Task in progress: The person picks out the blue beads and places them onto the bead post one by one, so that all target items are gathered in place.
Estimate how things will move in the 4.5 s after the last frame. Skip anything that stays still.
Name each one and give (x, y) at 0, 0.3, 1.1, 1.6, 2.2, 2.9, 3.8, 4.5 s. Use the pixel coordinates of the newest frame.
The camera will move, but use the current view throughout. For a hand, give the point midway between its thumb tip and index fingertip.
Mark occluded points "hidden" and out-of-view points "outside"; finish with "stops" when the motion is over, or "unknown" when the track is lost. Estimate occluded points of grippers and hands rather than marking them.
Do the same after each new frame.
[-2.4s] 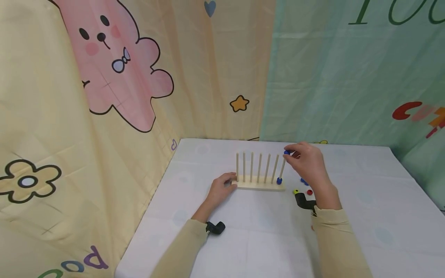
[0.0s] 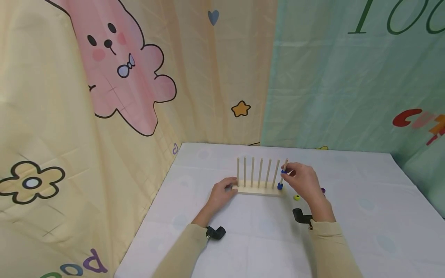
blue bead: (284, 171) (283, 175) (281, 182) stops
right hand: (281, 173) (280, 176) (278, 182) (280, 183) (299, 182) (320, 191) (320, 198) (320, 196)

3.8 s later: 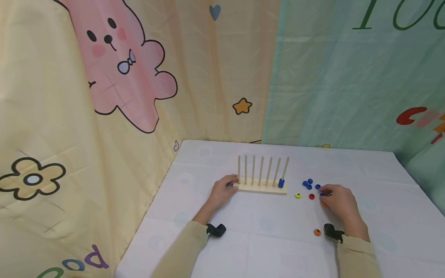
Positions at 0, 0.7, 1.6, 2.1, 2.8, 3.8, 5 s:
blue bead: (323, 195) (324, 191) (325, 182) (324, 175) (317, 167) (304, 159) (290, 156)
right hand: (321, 197) (321, 194) (322, 184) (322, 177) (314, 168) (299, 160) (287, 157)

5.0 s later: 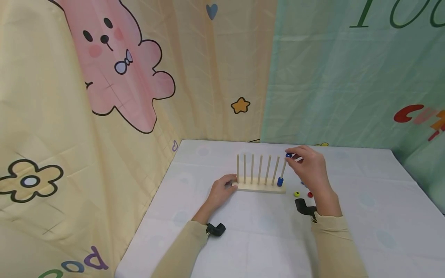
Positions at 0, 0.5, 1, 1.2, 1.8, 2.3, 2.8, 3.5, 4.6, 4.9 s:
blue bead: (289, 155) (287, 156) (286, 157) (286, 158) (286, 162) (284, 166) (284, 171) (282, 177) stops
right hand: (286, 156) (284, 156) (283, 158) (283, 159) (282, 163) (282, 168) (280, 172) (279, 179) (299, 174) (307, 176)

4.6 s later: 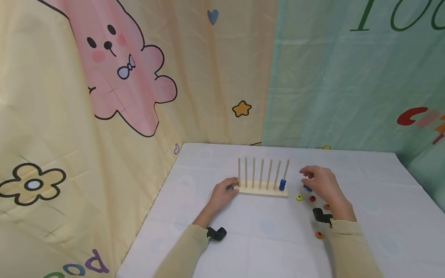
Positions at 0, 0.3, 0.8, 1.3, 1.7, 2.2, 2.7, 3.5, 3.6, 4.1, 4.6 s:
blue bead: (319, 189) (319, 189) (319, 189) (319, 188) (320, 187) (319, 181) (318, 169) (311, 163) (310, 162) (303, 160) (295, 161)
right hand: (301, 178) (309, 179) (316, 184) (316, 188) (318, 191) (317, 183) (316, 172) (309, 165) (308, 164) (300, 161) (293, 162)

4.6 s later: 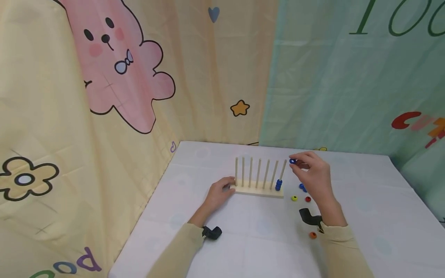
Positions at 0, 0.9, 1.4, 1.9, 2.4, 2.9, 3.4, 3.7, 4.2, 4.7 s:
blue bead: (293, 161) (287, 160) (287, 160) (286, 161) (285, 163) (285, 165) (284, 168) (285, 170) (284, 173) (282, 176)
right hand: (290, 162) (284, 161) (283, 161) (283, 162) (282, 164) (282, 167) (283, 170) (282, 171) (282, 175) (280, 177)

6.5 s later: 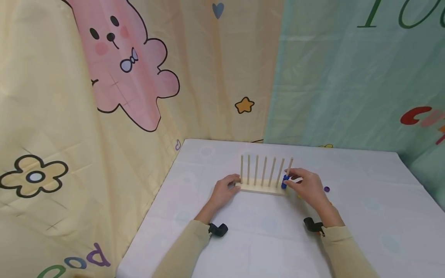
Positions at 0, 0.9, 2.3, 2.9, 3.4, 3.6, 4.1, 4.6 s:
blue bead: hidden hidden (312, 182) (314, 179) (312, 172) (311, 171) (309, 166) (307, 161)
right hand: (285, 177) (306, 172) (312, 184) (312, 181) (310, 174) (310, 173) (307, 167) (305, 162)

